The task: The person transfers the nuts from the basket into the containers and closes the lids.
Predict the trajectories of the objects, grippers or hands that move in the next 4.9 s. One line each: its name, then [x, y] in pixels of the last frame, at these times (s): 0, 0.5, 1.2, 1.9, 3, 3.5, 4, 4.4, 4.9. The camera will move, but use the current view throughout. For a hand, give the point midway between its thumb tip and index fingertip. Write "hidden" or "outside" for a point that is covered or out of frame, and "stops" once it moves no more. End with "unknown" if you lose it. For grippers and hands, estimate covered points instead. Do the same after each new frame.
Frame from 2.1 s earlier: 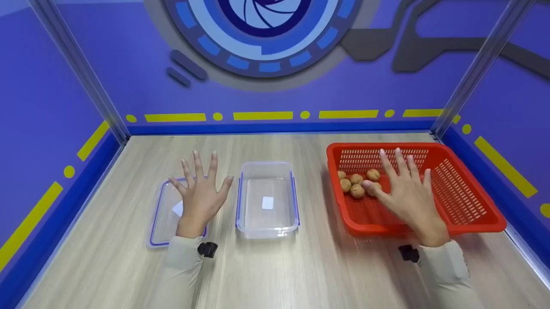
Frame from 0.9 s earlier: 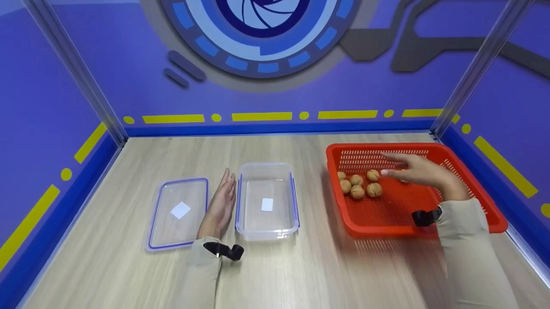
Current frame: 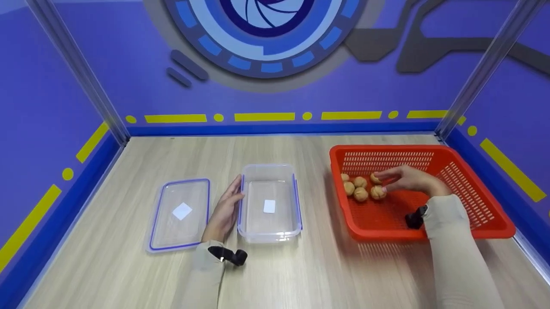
tan walnut: [378, 192] [378, 193] [377, 194] [378, 194] [375, 185] [369, 176] [355, 163] [340, 157] [316, 156]
right hand: [380, 186] [379, 193] [379, 196] [380, 196] [378, 187] [372, 179] [359, 167] [342, 161] [319, 159]

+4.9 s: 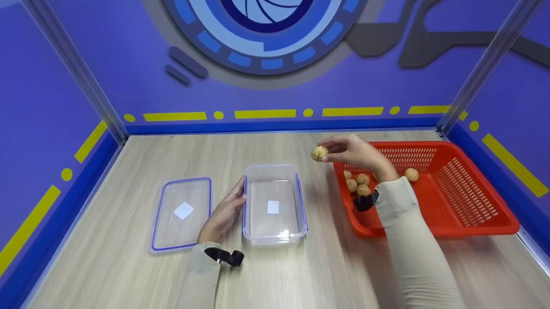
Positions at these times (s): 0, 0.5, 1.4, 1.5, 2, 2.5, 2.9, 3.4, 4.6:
tan walnut: [320, 154] [295, 158] [268, 172] [266, 173] [260, 183] [258, 189] stops
right hand: [322, 156] [299, 161] [272, 174] [270, 176] [264, 184] [264, 191] [263, 194] [265, 194] [271, 179]

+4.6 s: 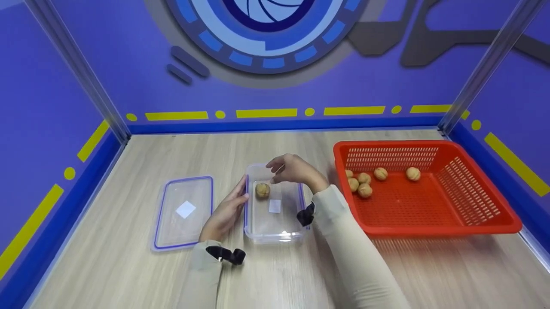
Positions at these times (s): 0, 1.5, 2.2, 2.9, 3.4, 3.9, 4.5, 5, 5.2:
right hand: [273, 178] [329, 159] [356, 169] [364, 185] [363, 190] [365, 194] [367, 195] [368, 190] [368, 188]

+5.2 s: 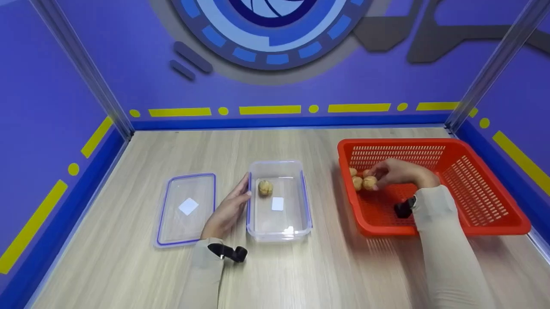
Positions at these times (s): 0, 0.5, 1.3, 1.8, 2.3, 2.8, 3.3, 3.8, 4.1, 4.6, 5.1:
tan walnut: [370, 183] [370, 175] [367, 158] [350, 153] [329, 153] [312, 158] [292, 163] [281, 165] [279, 168] [277, 175] [276, 182]
right hand: [372, 186] [371, 180] [370, 163] [353, 158] [332, 158] [315, 163] [296, 168] [286, 170] [283, 173] [282, 180] [282, 186]

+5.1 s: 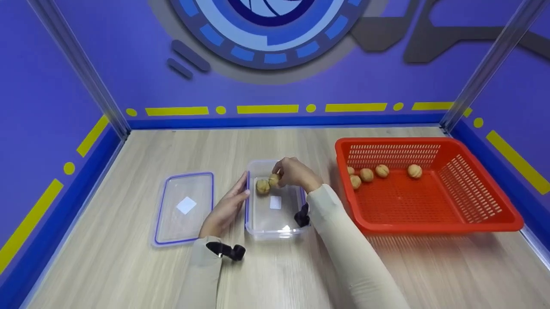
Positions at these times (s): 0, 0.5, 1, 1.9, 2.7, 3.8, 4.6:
right hand: [280, 185] [281, 187] [279, 189] [283, 183] [300, 166] [339, 158] [357, 170]

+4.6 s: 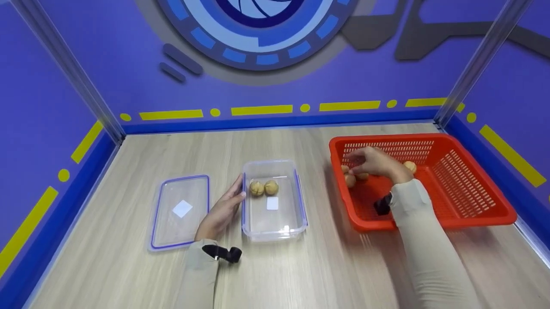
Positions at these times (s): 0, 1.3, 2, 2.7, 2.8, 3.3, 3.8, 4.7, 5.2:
tan walnut: [350, 180] [349, 183] [351, 187] [354, 183] [353, 182] [355, 176] [355, 164] [337, 151] [319, 153]
right hand: [351, 168] [351, 185] [354, 191] [355, 187] [355, 185] [359, 180] [359, 169] [340, 155] [322, 158]

